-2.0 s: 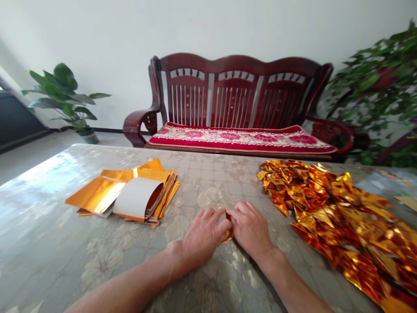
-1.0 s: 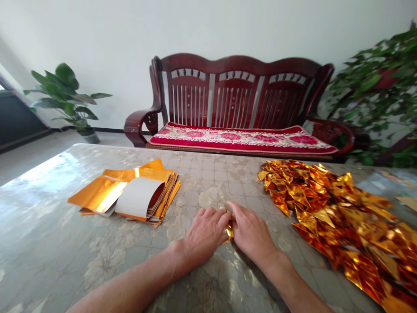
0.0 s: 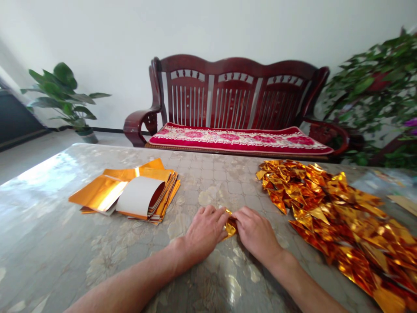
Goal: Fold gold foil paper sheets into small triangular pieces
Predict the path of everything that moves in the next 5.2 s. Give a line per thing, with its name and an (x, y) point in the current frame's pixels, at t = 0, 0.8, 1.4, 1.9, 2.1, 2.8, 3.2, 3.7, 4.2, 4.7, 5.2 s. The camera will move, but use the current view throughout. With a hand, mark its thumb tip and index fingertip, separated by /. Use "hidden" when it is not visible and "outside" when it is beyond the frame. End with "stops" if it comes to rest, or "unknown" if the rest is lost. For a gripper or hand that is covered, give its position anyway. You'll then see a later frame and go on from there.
left hand: (228, 232)/(230, 218) (227, 232)/(229, 218) (228, 233)/(229, 220) (226, 232)/(227, 221) (226, 232)/(227, 221) (226, 232)/(228, 221) (227, 231)/(229, 220) (227, 241)/(227, 239) (221, 235)/(225, 233) (223, 239)/(228, 234) (227, 245)/(232, 236)
right hand: (241, 218)/(234, 222) (237, 221)/(233, 226) (240, 216)/(231, 214) (234, 214)/(225, 209) (233, 216)/(226, 211) (239, 216)/(238, 221) (237, 218)/(236, 221) (237, 225)/(232, 229) (238, 230)/(234, 235) (239, 224)/(230, 225) (242, 217)/(234, 210)

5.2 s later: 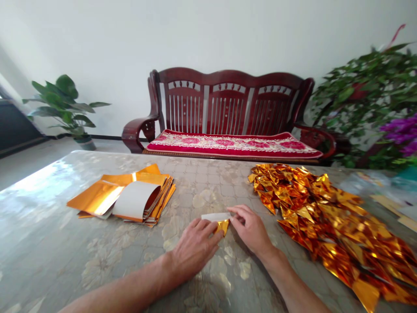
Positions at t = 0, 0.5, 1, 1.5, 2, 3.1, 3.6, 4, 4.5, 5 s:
small folded gold foil paper: (221, 223) (219, 227) (218, 229) (218, 230) (219, 231) (219, 232) (218, 235) (220, 224) (216, 226) (215, 226)
left hand: (218, 244)/(223, 235) (217, 231)/(217, 234) (212, 226)/(211, 219) (209, 223)/(205, 228) (208, 232)/(207, 233) (212, 229)/(208, 223) (210, 229)/(209, 230) (212, 222)/(215, 227) (215, 223)/(213, 227) (214, 225)/(217, 228)
right hand: (232, 217)/(225, 211) (226, 221)/(225, 218) (227, 222)/(226, 223) (226, 222)/(222, 224) (229, 225)/(223, 227) (228, 226)/(231, 226) (230, 228)/(229, 232) (230, 221)/(229, 225) (226, 225)/(223, 229) (221, 227)/(218, 227)

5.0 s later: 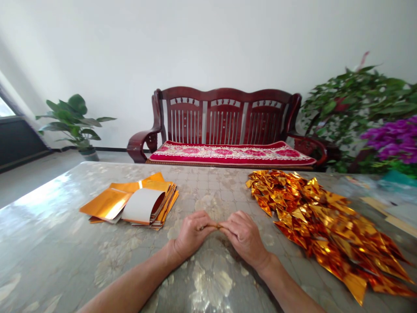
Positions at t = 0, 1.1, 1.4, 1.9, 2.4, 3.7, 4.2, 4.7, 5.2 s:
small folded gold foil paper: (217, 226) (219, 223) (214, 214) (225, 232) (220, 237) (222, 234) (220, 231) (219, 219) (220, 218)
left hand: (216, 225)/(218, 228) (214, 221)/(214, 227) (211, 217)/(214, 219) (227, 240)/(228, 230) (217, 221)/(217, 225) (220, 224)/(218, 229) (221, 225)/(214, 226) (212, 213)/(208, 217) (214, 217)/(210, 221)
right hand: (222, 226)/(220, 227) (228, 219)/(223, 218) (230, 213)/(225, 216) (225, 216)/(225, 228) (220, 224)/(218, 227) (223, 222)/(219, 225) (222, 222)/(221, 227) (228, 216)/(228, 213) (232, 213)/(228, 212)

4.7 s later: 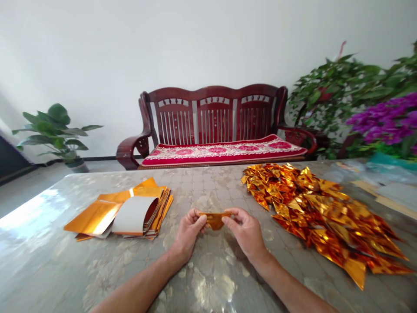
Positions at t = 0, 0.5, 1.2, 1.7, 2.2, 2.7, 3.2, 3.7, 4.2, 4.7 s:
right hand: (224, 216)/(224, 213) (228, 212)/(224, 212) (227, 216)/(221, 212) (227, 218)/(221, 213) (225, 218)/(221, 212) (227, 219)/(223, 216) (227, 219)/(226, 216) (227, 220)/(227, 219) stops

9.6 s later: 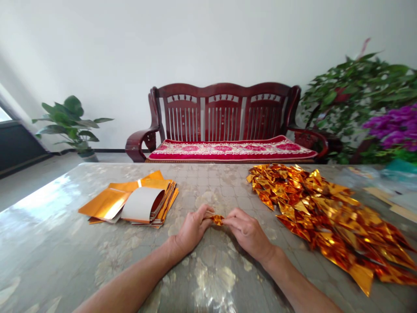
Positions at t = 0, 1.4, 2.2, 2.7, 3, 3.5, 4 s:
left hand: (211, 220)/(214, 215) (216, 219)/(220, 220) (214, 220)/(213, 226) (211, 224)/(213, 227) (212, 226)/(215, 229) (213, 232)/(217, 233) (214, 217)/(214, 222)
right hand: (228, 222)/(220, 223) (229, 217)/(222, 215) (226, 220)/(219, 218) (225, 223)/(217, 220) (225, 224)/(217, 221) (224, 226)/(218, 227) (226, 219)/(221, 214)

